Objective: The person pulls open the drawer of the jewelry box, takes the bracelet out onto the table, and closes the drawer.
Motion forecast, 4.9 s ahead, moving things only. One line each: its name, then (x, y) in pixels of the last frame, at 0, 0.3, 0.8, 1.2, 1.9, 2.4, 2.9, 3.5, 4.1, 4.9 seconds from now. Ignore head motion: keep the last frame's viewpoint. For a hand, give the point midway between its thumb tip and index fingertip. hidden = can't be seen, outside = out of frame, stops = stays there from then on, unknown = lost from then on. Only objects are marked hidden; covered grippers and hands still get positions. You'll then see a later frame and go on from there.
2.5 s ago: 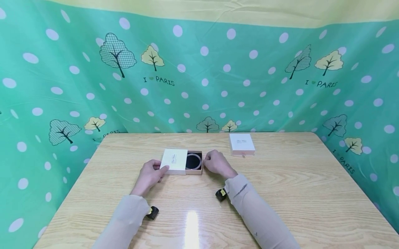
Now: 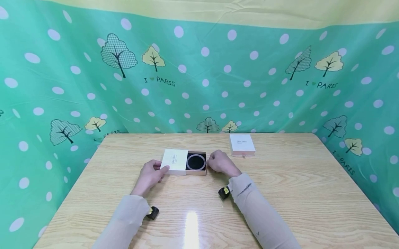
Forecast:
right hand: (207, 165) (207, 165) (207, 165) (208, 165) (209, 163) (207, 154) (202, 153) (194, 159) (192, 160) (190, 161)

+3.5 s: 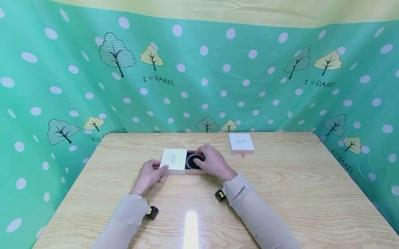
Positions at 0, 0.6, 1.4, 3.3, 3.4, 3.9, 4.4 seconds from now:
right hand: (193, 159) (191, 160) (190, 160) (188, 165) stops

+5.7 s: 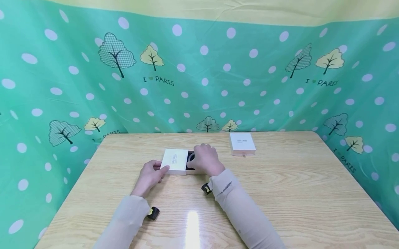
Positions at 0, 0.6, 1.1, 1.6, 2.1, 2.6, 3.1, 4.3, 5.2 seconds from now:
pale bangle bracelet: (195, 159) (197, 159) (200, 159) (202, 159) (205, 159) (208, 159) (212, 159) (218, 161) (219, 163)
right hand: (190, 163) (190, 158) (193, 158) (195, 159) (198, 159) (201, 160) (205, 161) (211, 162) (212, 165)

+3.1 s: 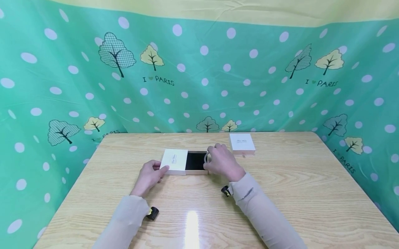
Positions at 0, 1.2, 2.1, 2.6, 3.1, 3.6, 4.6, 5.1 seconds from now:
pale bangle bracelet: (212, 159) (218, 161) (219, 163) (219, 164) (218, 164) hidden hidden hidden
right hand: (205, 161) (211, 162) (212, 166) (210, 169) (209, 168) (208, 169) (208, 169) (210, 165)

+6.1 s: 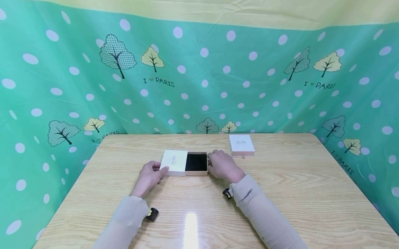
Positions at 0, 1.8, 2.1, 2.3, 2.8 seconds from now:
right hand: (208, 165) (204, 168) (203, 168) (201, 168) (199, 169)

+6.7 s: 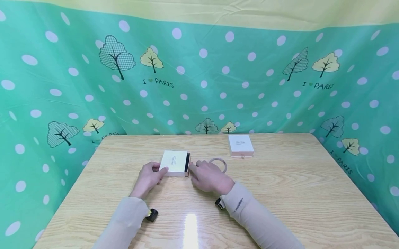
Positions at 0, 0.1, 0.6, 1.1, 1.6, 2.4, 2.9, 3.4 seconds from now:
right hand: (188, 176) (188, 176) (188, 178) (187, 178) (186, 178) (189, 174) (184, 161) (179, 158)

